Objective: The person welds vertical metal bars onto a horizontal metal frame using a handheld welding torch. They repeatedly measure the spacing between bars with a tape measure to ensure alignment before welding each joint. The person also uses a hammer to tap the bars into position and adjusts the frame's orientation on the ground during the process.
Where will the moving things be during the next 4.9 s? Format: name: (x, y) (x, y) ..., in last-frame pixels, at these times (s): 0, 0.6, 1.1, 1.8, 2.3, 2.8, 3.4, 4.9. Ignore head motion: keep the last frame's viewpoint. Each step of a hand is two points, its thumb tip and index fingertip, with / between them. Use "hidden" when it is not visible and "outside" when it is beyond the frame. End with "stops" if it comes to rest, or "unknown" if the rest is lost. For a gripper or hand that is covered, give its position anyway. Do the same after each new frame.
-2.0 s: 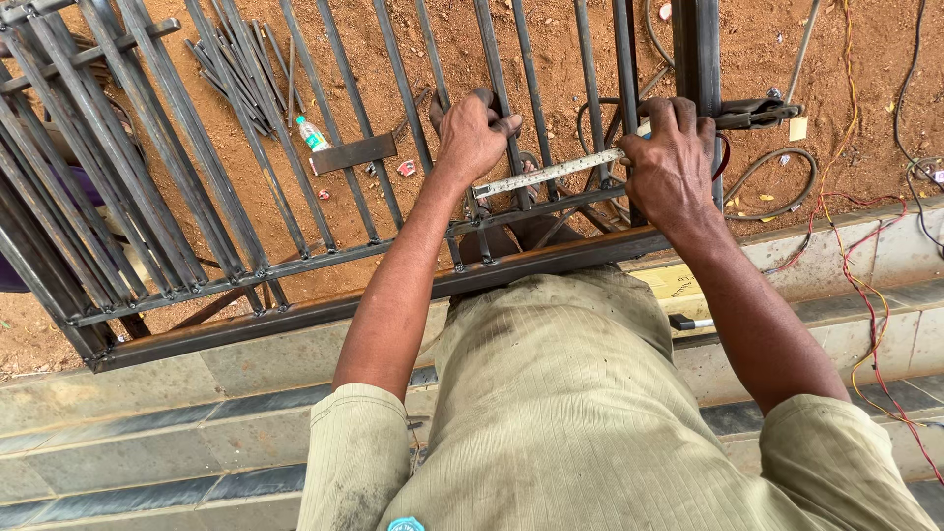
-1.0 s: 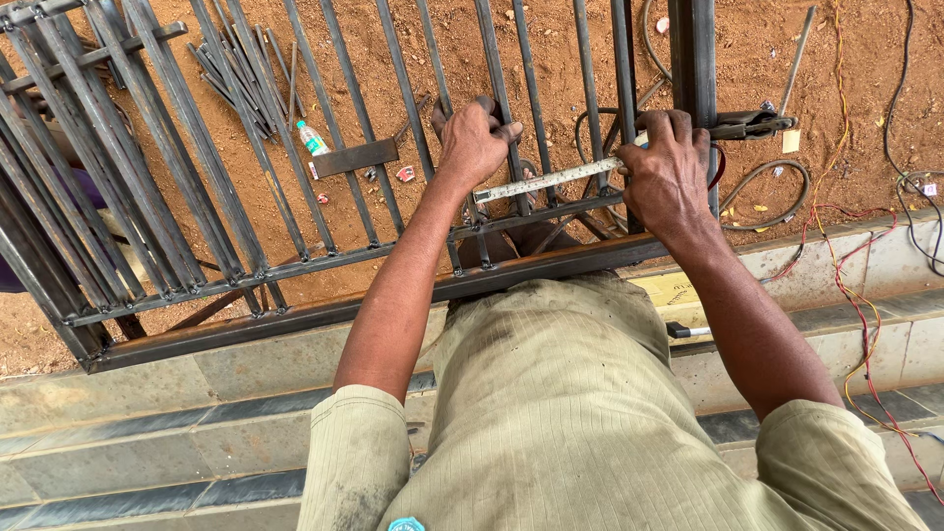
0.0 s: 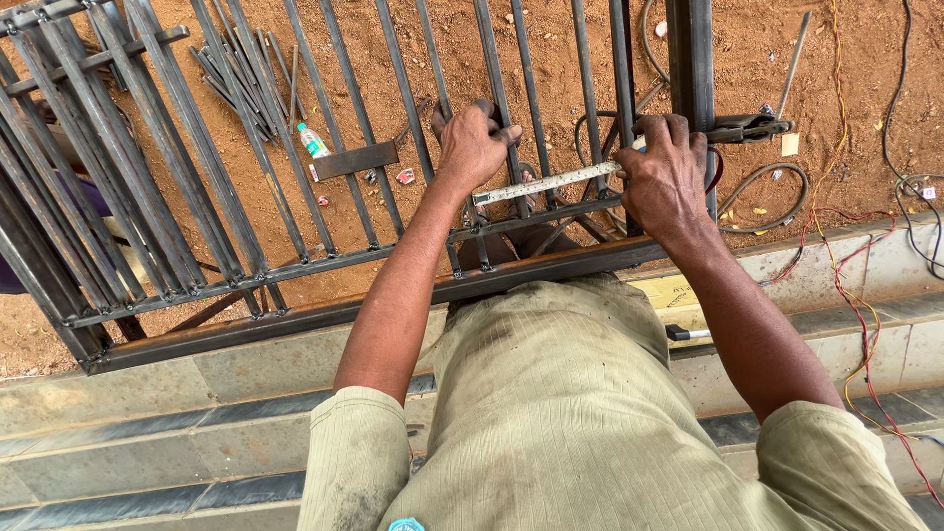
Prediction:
blue tape measure: (642, 146) (611, 154) (618, 143) stops
black welding electrode holder: (745, 128) (745, 128) (745, 128) (738, 128) (709, 239) (599, 277) (595, 278) (584, 300)
right hand: (635, 175)/(618, 167) (595, 171)/(598, 147) (622, 148)/(635, 128) (679, 141)/(731, 119) (694, 247)/(711, 212) (576, 311)/(602, 240) (574, 311)/(597, 241) (554, 312)/(595, 268)

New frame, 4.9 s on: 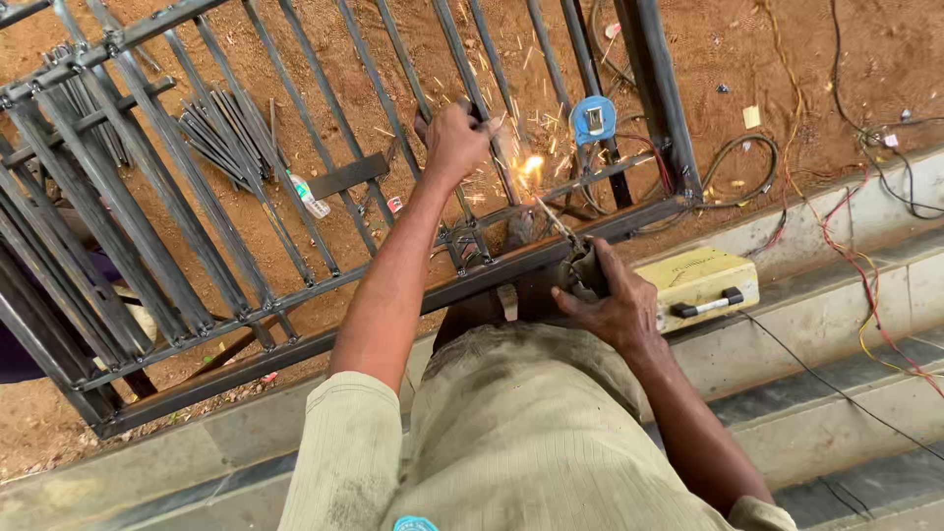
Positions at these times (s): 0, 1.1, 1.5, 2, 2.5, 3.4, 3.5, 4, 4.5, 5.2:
black welding electrode holder: (586, 268) (564, 276) (562, 278) (561, 278) (560, 279) (559, 279) (559, 277) (605, 272) (720, 244) (712, 222)
right hand: (559, 292)/(591, 241) (543, 303)/(576, 242) (541, 305)/(572, 242) (541, 304)/(572, 243) (540, 305)/(571, 243) (537, 301)/(561, 246) (540, 301)/(568, 245) (576, 287)/(614, 235) (680, 230)/(736, 230) (679, 209)/(727, 218)

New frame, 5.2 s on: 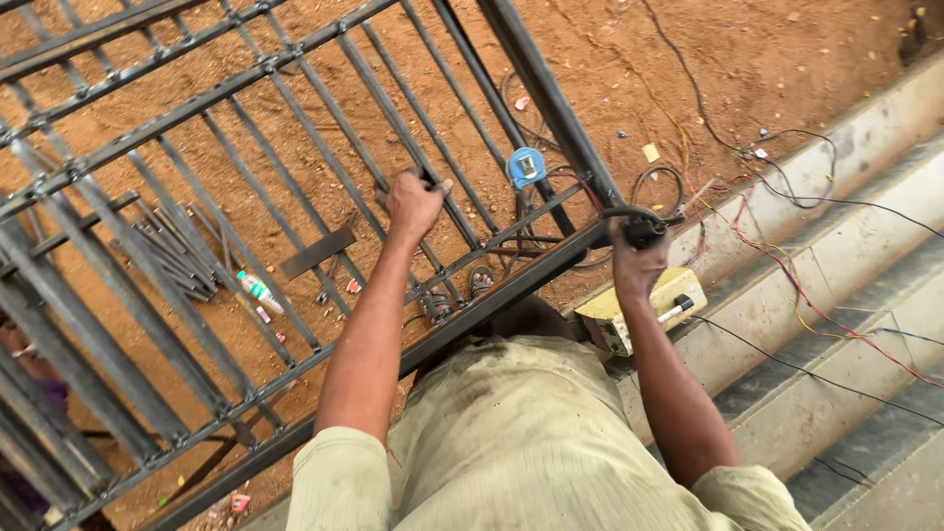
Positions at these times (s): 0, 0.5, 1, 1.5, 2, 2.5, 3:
blue tape measure: (525, 167) (520, 173) (534, 145) (495, 201) (578, 125) (560, 132) (557, 111)
left hand: (448, 188)/(438, 190) (453, 198)/(435, 201) (455, 194)/(442, 202) (466, 206)/(469, 217) (404, 218)/(405, 228) (408, 224)/(405, 232) (400, 235)/(393, 236)
right hand: (614, 227)/(653, 225) (522, 204)/(529, 151) (520, 147)/(517, 136) (488, 216)/(478, 186) (568, 145)/(560, 135) (554, 146)/(543, 143) (542, 132)/(537, 103)

